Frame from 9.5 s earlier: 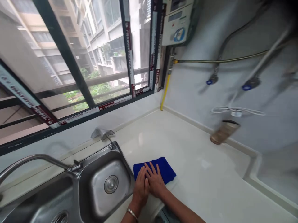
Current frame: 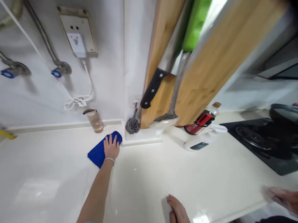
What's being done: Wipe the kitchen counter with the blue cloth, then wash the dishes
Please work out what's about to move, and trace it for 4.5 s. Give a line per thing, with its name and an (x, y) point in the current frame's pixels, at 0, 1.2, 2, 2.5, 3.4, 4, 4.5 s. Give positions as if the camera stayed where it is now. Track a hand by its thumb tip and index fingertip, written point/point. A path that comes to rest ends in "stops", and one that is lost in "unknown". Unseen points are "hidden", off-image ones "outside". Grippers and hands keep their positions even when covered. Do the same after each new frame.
blue cloth: (104, 149) (162, 169) (147, 159) (123, 197) (174, 220) outside outside
left hand: (118, 142)/(116, 136) (177, 173)/(177, 161) (161, 164)/(160, 154) (133, 203)/(129, 184) outside/(200, 218) outside outside
right hand: (174, 213)/(168, 202) (198, 203)/(194, 199) (202, 204)/(198, 200) (202, 205)/(199, 199) (202, 205)/(198, 201) (200, 209)/(197, 203) (202, 216)/(198, 206)

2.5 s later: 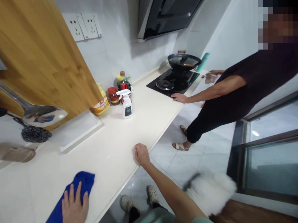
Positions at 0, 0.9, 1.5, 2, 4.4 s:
blue cloth: (72, 198) (119, 177) (96, 220) outside outside
left hand: (84, 194)/(78, 184) (135, 174)/(134, 162) (113, 213)/(109, 197) outside (17, 188)/(9, 185)
right hand: (138, 152)/(135, 151) (138, 152)/(136, 152) (140, 155)/(138, 153) (140, 159)/(138, 155) (127, 169)/(126, 165)

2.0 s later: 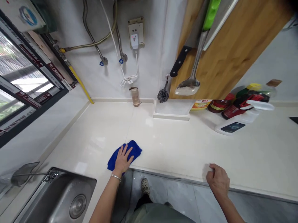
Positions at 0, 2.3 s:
blue cloth: (124, 155) (121, 113)
left hand: (132, 157)/(132, 148) (129, 111)/(127, 108)
right hand: (212, 172)/(211, 166) (190, 163)/(191, 160)

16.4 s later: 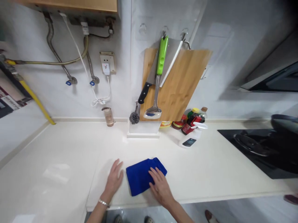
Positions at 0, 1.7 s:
blue cloth: (145, 175) (129, 158)
left hand: (121, 171)/(122, 164) (74, 205)/(76, 201)
right hand: (153, 184)/(149, 174) (121, 166)/(119, 155)

